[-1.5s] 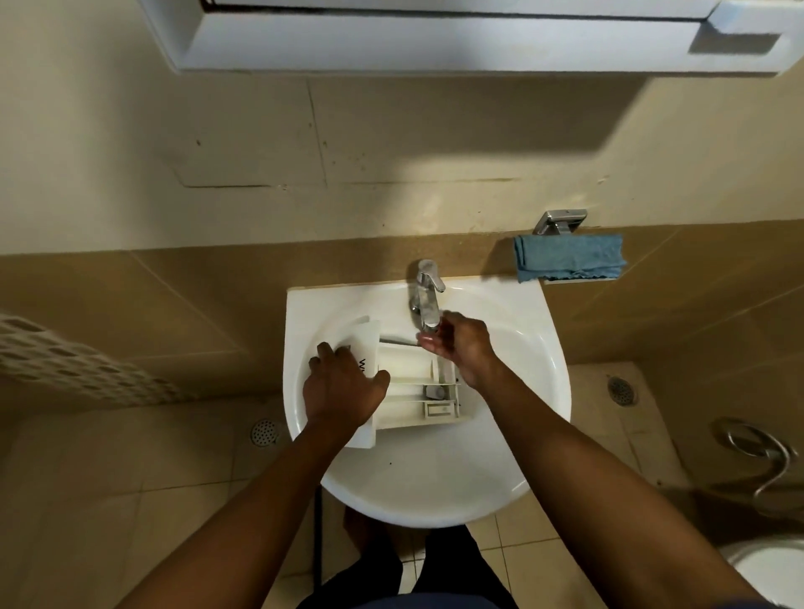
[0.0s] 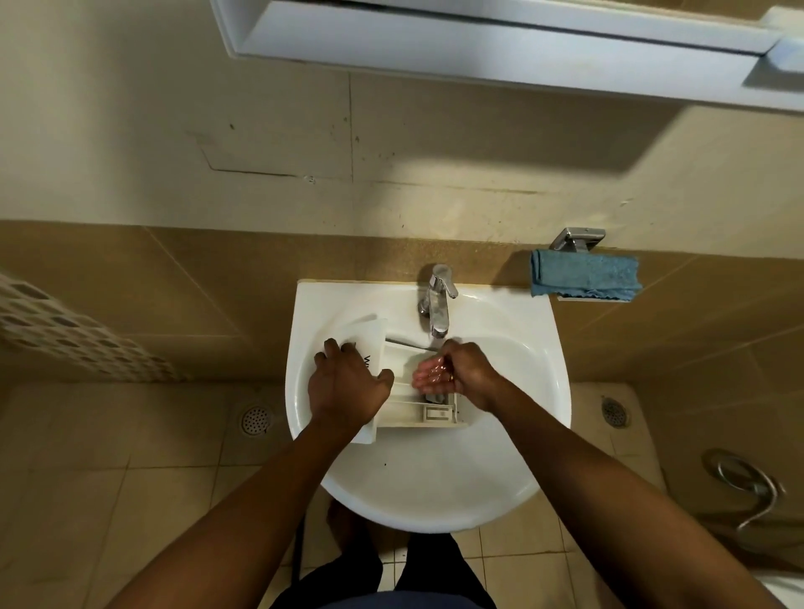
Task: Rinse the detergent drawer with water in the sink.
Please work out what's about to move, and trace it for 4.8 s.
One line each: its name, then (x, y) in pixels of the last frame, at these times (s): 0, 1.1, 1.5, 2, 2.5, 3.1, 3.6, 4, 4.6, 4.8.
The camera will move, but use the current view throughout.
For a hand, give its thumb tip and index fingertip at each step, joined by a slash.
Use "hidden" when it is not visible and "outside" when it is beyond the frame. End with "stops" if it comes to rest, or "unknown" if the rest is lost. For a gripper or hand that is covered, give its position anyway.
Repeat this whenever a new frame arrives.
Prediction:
white plastic detergent drawer: (402, 387) (419, 407) (437, 406) (437, 402) (435, 400) (413, 379) (405, 381) stops
left hand: (384, 369)/(350, 356) (381, 413)/(363, 385) (390, 472)/(380, 398) (391, 475)/(392, 407) (390, 398)/(366, 406) (385, 332)/(363, 349) (394, 333)/(360, 352) (396, 332)/(357, 349) stops
right hand: (441, 358)/(423, 376) (486, 368)/(476, 392) (501, 405)/(507, 411) (514, 415)/(514, 403) (499, 365)/(509, 378) (478, 319)/(474, 336) (446, 320)/(420, 323) (440, 320)/(415, 322) (440, 364)/(418, 375) (446, 366)/(424, 377)

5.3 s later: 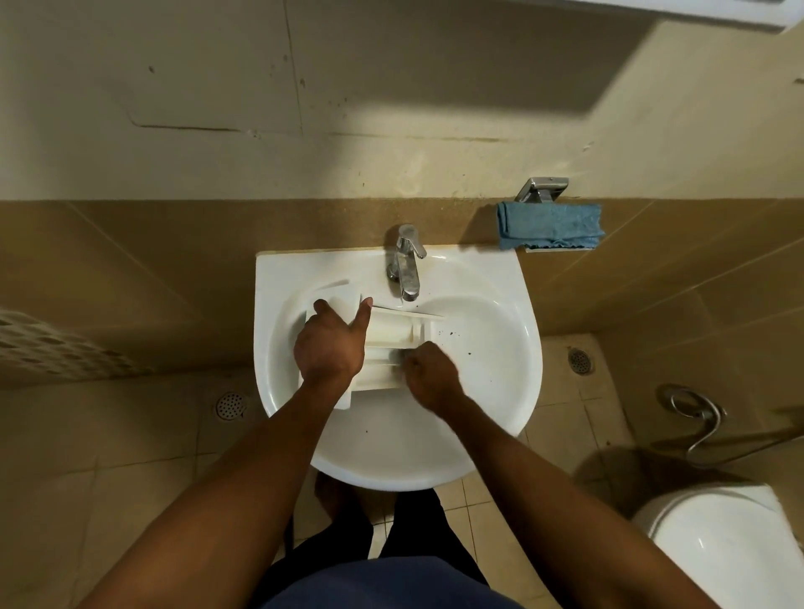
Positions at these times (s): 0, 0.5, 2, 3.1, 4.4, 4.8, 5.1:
right hand: (404, 357)/(403, 374) (416, 275)/(393, 284) (439, 322)/(434, 329) (422, 346)/(432, 332) (437, 327)/(425, 319) (406, 283)/(382, 291) (409, 313)/(398, 325)

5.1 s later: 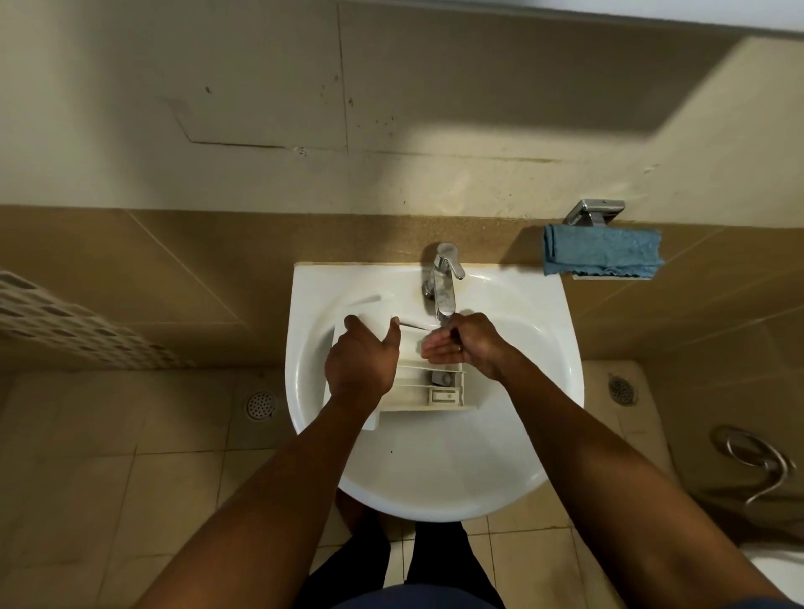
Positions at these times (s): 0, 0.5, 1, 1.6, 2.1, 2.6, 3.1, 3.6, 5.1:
white plastic detergent drawer: (410, 369) (410, 369) (411, 370) (409, 370) (408, 368) (407, 369) (433, 390) (452, 399) (434, 384)
left hand: (394, 315)/(351, 328) (390, 317)/(357, 330) (395, 319)/(354, 331) (398, 315)/(350, 326) (394, 317)/(351, 328) (393, 316)/(351, 328) (395, 352)/(377, 359) (389, 391)/(395, 363) (390, 374)/(393, 393)
right hand: (443, 333)/(430, 344) (471, 346)/(463, 351) (448, 364)/(440, 366) (437, 356)/(440, 357) (467, 343)/(453, 339) (434, 366)/(428, 370) (515, 334)/(514, 349) (510, 350)/(502, 366) (477, 427)/(484, 379)

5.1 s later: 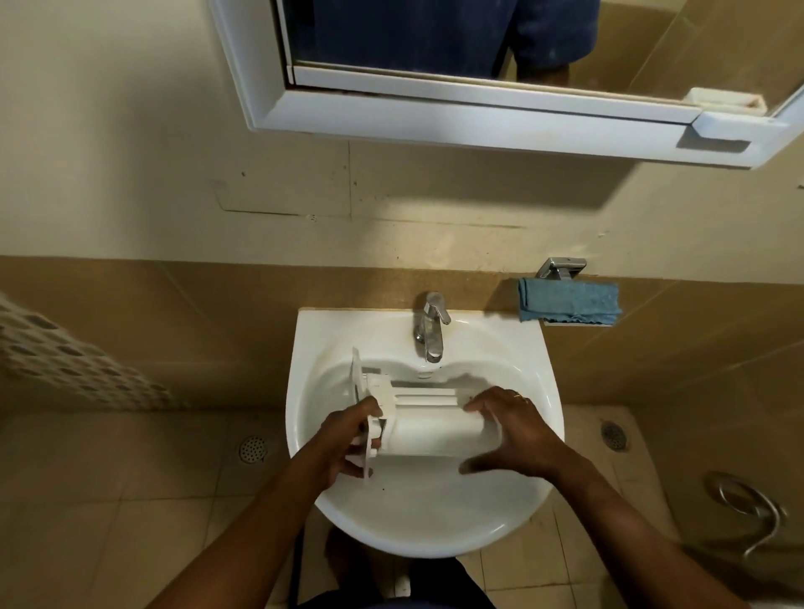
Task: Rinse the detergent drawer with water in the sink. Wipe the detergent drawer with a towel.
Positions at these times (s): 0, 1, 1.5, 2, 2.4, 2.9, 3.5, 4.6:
white plastic detergent drawer: (423, 421) (409, 404) (409, 404) (408, 408) (416, 415) (422, 418) (439, 418) (455, 424)
blue cloth towel: (569, 301) (569, 301) (569, 301) (569, 301) (569, 301) (569, 301) (569, 301) (561, 286)
left hand: (383, 410)/(386, 429) (369, 407)/(373, 422) (368, 396)/(375, 421) (364, 398)/(373, 418) (370, 403)/(379, 422) (354, 353)/(378, 417) (376, 451)/(373, 397) (387, 380)/(385, 420)
right hand: (462, 461)/(469, 416) (433, 354)/(420, 353) (468, 353)/(456, 348) (450, 314)/(437, 313) (492, 357)/(482, 338) (475, 447)/(460, 389) (484, 439)/(473, 392) (586, 263)/(582, 261)

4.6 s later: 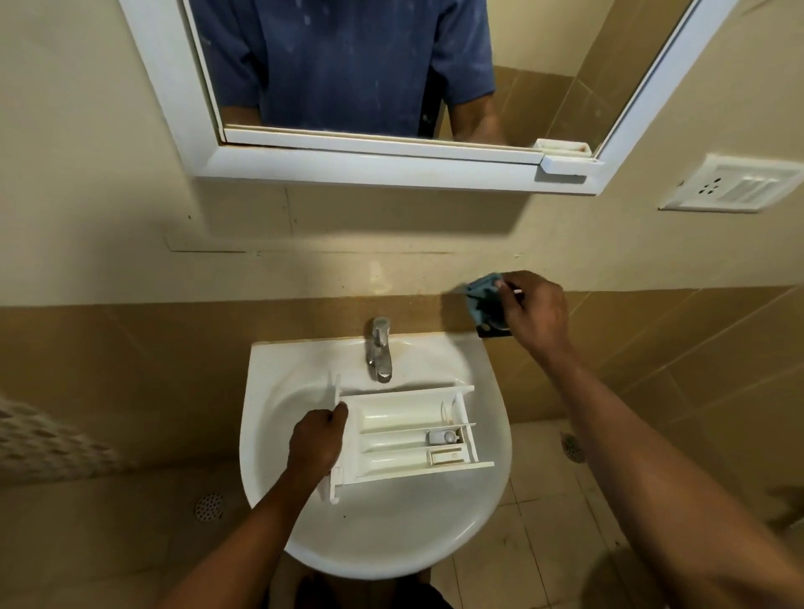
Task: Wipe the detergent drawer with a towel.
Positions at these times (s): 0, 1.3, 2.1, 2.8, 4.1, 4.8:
blue cloth towel: (487, 301) (408, 367) (409, 345) (446, 375) (382, 457) (406, 461)
left hand: (338, 402)/(338, 440) (417, 363)/(410, 346) (423, 287)/(440, 291) (419, 360)/(431, 360) (364, 419)/(345, 422) (365, 418)/(346, 424)
right hand: (502, 279)/(500, 278) (423, 335)/(424, 343) (420, 370)/(408, 343) (452, 359)/(443, 351) (381, 462)/(389, 463) (398, 457)/(401, 451)

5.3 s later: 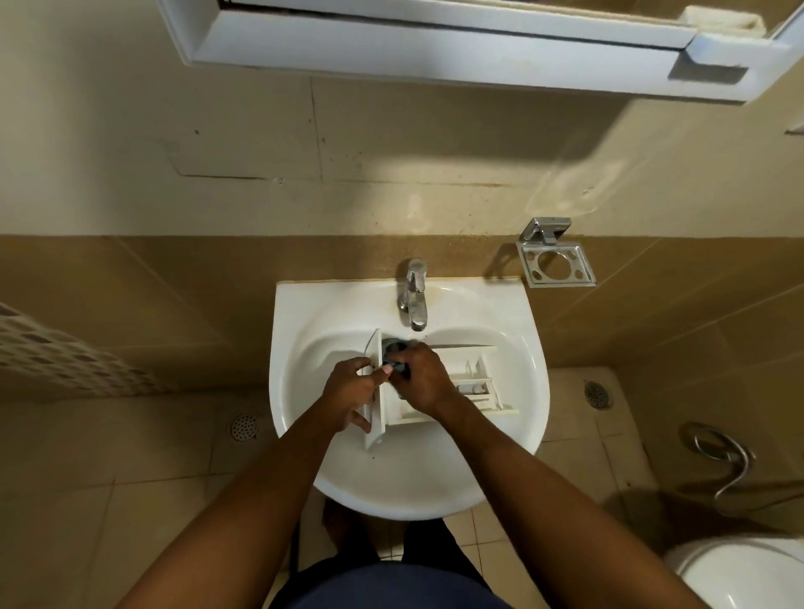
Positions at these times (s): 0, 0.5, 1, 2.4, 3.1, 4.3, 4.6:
blue cloth towel: (397, 355) (457, 401) (443, 387) (434, 389) (453, 386) (404, 366) (402, 361)
right hand: (389, 377)/(386, 375) (460, 407)/(474, 407) (450, 381)/(451, 381) (452, 396)/(447, 382) (486, 390)/(474, 379) (401, 370)/(410, 356) (412, 361)/(415, 350)

